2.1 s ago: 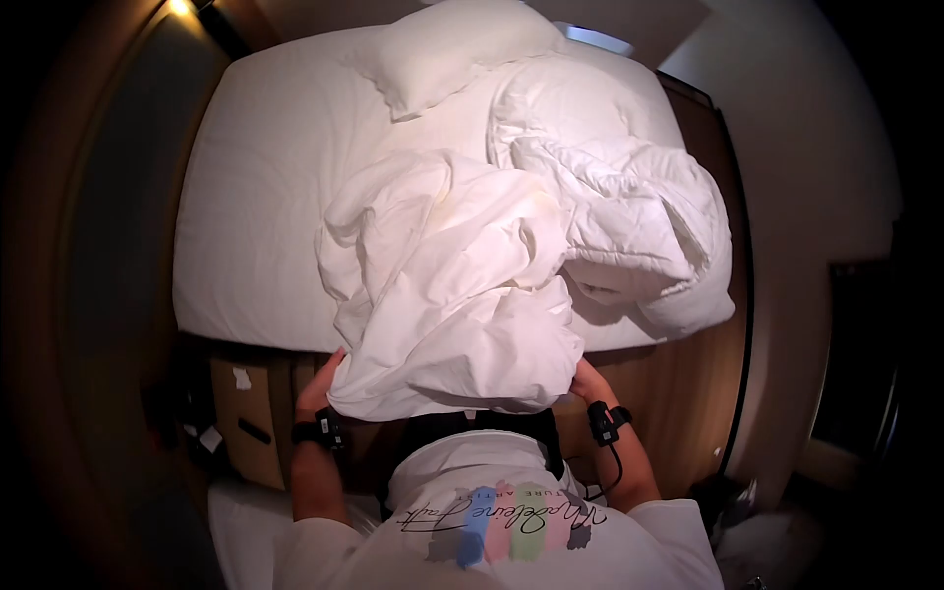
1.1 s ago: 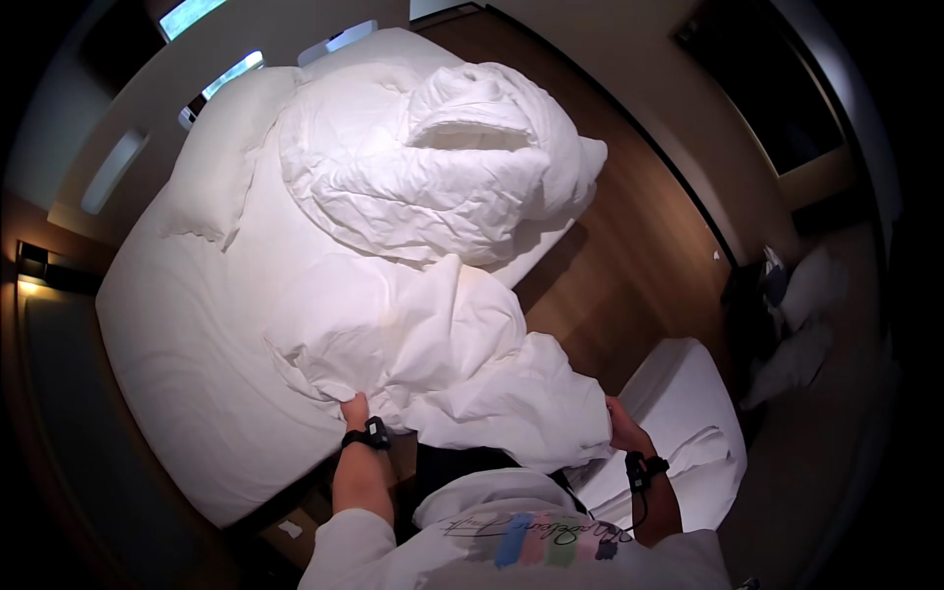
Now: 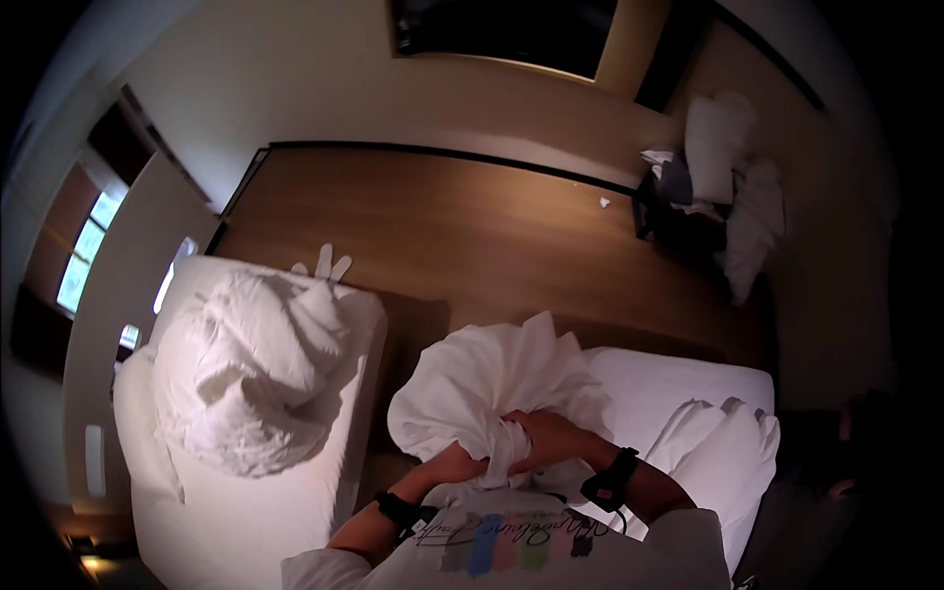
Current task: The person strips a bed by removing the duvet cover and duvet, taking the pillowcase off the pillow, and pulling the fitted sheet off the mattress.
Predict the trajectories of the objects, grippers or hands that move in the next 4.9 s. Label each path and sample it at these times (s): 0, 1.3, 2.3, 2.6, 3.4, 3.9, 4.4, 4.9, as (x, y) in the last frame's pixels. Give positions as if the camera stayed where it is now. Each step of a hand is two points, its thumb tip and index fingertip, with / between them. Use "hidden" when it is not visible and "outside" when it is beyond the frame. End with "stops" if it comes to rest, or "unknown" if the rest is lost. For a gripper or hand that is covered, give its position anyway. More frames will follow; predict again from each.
white duvet cover: (494, 391) (507, 149) (490, 125) (495, 144) (435, 152) stops
white quilted duvet: (254, 366) (254, 366) (254, 366) (254, 366) (254, 366) (254, 366) (235, 364) (259, 369)
left hand: (491, 463)/(497, 432) (458, 142)/(463, 142) (414, 135)/(417, 138) (442, 144)/(443, 148) (479, 217)/(478, 221) (358, 246)/(350, 259) (229, 394)/(214, 422) (274, 293)/(273, 303)
right hand: (517, 469)/(508, 422) (524, 115)/(525, 117) (497, 94)/(499, 94) (510, 115)/(509, 114) (387, 139)/(383, 144) (318, 163)/(315, 170) (231, 239)/(231, 245) (195, 300)/(194, 294)

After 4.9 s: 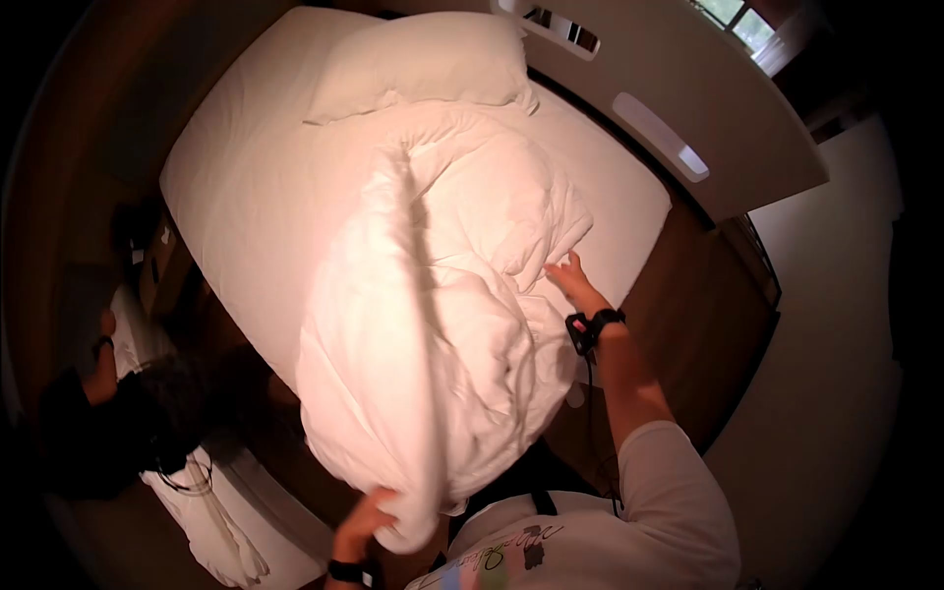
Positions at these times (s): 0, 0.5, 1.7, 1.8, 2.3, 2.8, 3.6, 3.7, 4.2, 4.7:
white quilted duvet: (435, 317) (426, 324) (532, 410) (581, 439) (575, 565) (581, 578) (587, 559) stops
left hand: (394, 519)/(399, 496) (365, 447)/(358, 449) (405, 496)/(418, 489) (433, 515)/(442, 505) outside/(564, 588) outside outside/(633, 586) (631, 585)/(630, 574) (392, 579)/(388, 573) (346, 536)/(350, 536)
right hand: (548, 268)/(570, 252) (483, 288)/(473, 286) outside outside outside outside outside outside outside outside

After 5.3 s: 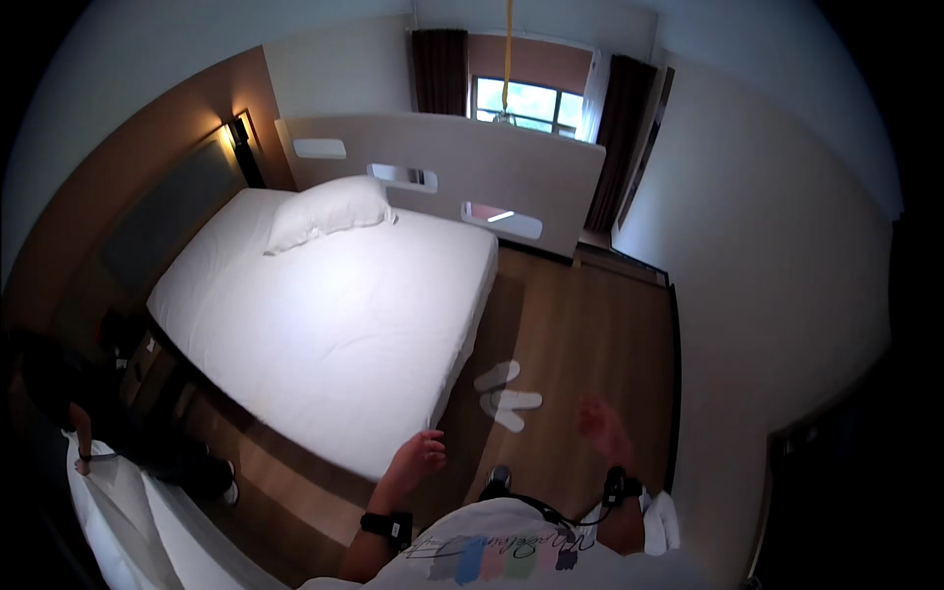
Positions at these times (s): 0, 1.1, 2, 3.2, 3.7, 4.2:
white pillow: (332, 211) (332, 211) (332, 211) (417, 160) (424, 165) (412, 253)
white pillowcase: (332, 211) (332, 211) (332, 211) (417, 160) (424, 165) (412, 253)
left hand: (423, 438)/(435, 434) (424, 242)/(426, 240) (455, 253)/(453, 256) (437, 233)/(406, 221) (433, 224)/(430, 223) (413, 307)/(416, 309)
right hand: (594, 409)/(586, 401) (502, 217)/(496, 219) (399, 223)/(400, 219) (460, 163)/(454, 170) (400, 151)/(407, 156) (452, 237)/(444, 241)

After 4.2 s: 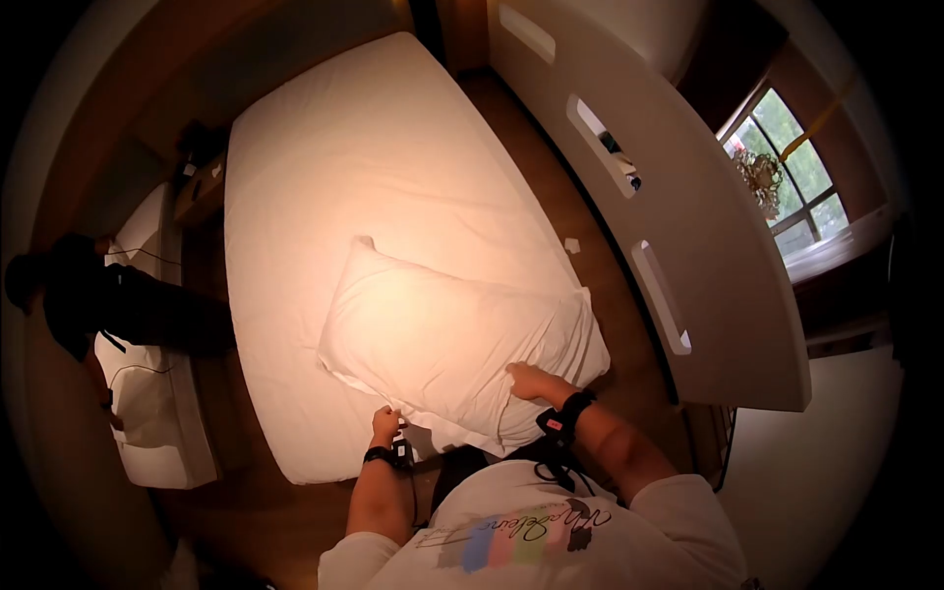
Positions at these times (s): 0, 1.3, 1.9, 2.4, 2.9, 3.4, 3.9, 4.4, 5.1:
white pillow: (457, 347) (468, 351) (485, 380) (499, 399) (461, 415) (453, 420) (487, 395) (480, 392) (473, 394)
white pillowcase: (457, 347) (468, 351) (514, 388) (528, 364) (481, 378) (491, 386) (435, 377) (436, 365) (432, 361)
left hand: (398, 410)/(399, 415) (489, 421)/(492, 413) (520, 460)/(536, 456) (451, 511)/(452, 495) (407, 544)/(408, 529) (364, 566)/(354, 546) unknown
right hand: (515, 383)/(506, 371) (519, 450)/(511, 441) (537, 484)/(531, 471) (551, 433)/(547, 425) (507, 360)/(550, 305) (588, 247)/(601, 251) (522, 370)/(519, 364) (517, 368)/(514, 360) (521, 366)/(515, 353)

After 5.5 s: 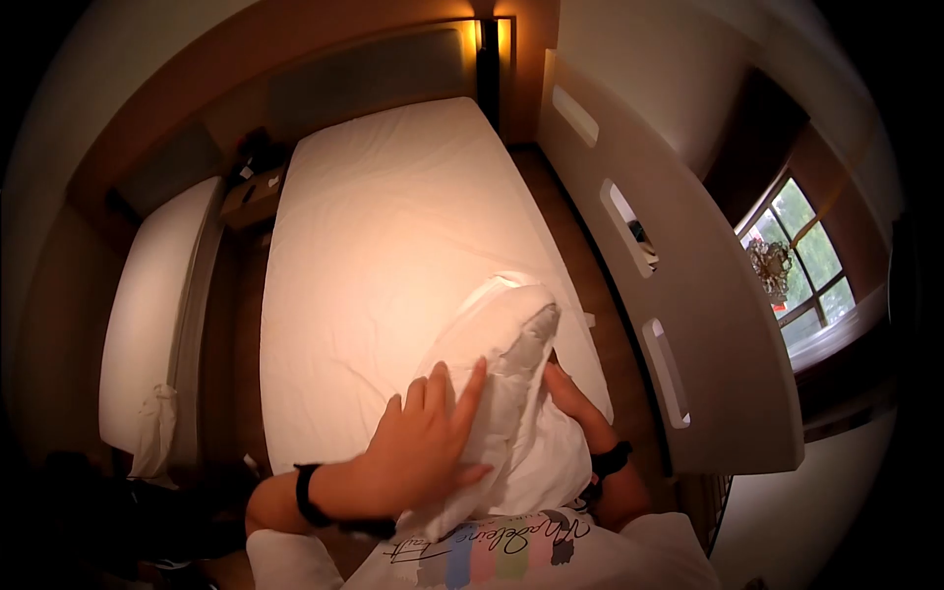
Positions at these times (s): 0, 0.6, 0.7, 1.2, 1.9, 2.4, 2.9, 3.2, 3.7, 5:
white pillow: (494, 391) (353, 422) (355, 443) (376, 480) (448, 468) (450, 397) (475, 415) (469, 455) (482, 465) (456, 485)
white pillowcase: (509, 398) (369, 419) (365, 441) (376, 480) (448, 468) (450, 397) (475, 415) (469, 455) (482, 465) (456, 485)
left hand: (472, 463)/(476, 365) (302, 449)/(300, 432) (304, 475)/(297, 456) (333, 545)/(325, 537) (339, 495)/(337, 491) (288, 418)/(295, 407) (363, 435)/(366, 431) (395, 478)/(394, 472) (390, 447)/(394, 443) (382, 505)/(387, 507)
right hand: (533, 360)/(530, 337) (487, 370)/(482, 368) (472, 405)/(472, 408) (463, 422)/(451, 428) (544, 411)/(535, 416) (661, 310)/(657, 317) (610, 356)/(613, 367) (577, 410)/(582, 410) (555, 388)/(573, 377) (499, 409)/(494, 407)

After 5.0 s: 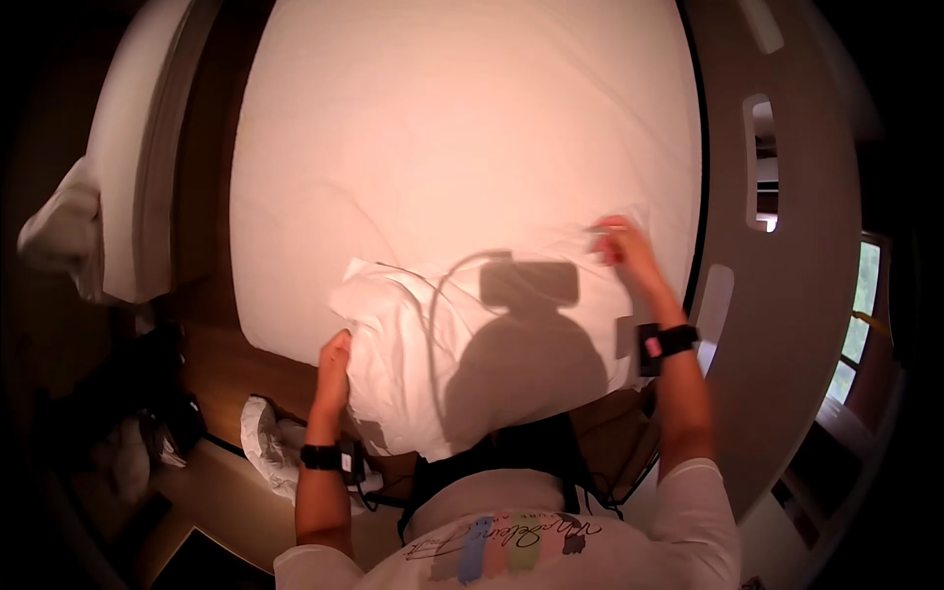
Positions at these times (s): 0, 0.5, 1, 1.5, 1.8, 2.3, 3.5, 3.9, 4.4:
white pillow: (487, 339) (469, 343) (487, 305) (527, 306) (528, 305) (557, 353) (449, 323) (373, 340) (365, 332)
white pillowcase: (487, 339) (470, 343) (512, 309) (539, 311) (540, 310) (571, 339) (640, 379) (790, 460) (818, 519)
left hand: (349, 342)/(357, 346) (337, 358)/(342, 346) (329, 275)/(324, 250) (402, 272)/(396, 244) (399, 263)/(408, 252) (370, 289)/(358, 293) (262, 301)/(277, 311) (170, 242)/(188, 219) (409, 396)/(392, 323)
right hand: (616, 235)/(605, 228) (403, 295)/(398, 277) (624, 248)/(635, 235) (660, 210)/(643, 215) (689, 214)/(668, 209) (781, 300)/(765, 291) (801, 424)/(805, 425) unknown

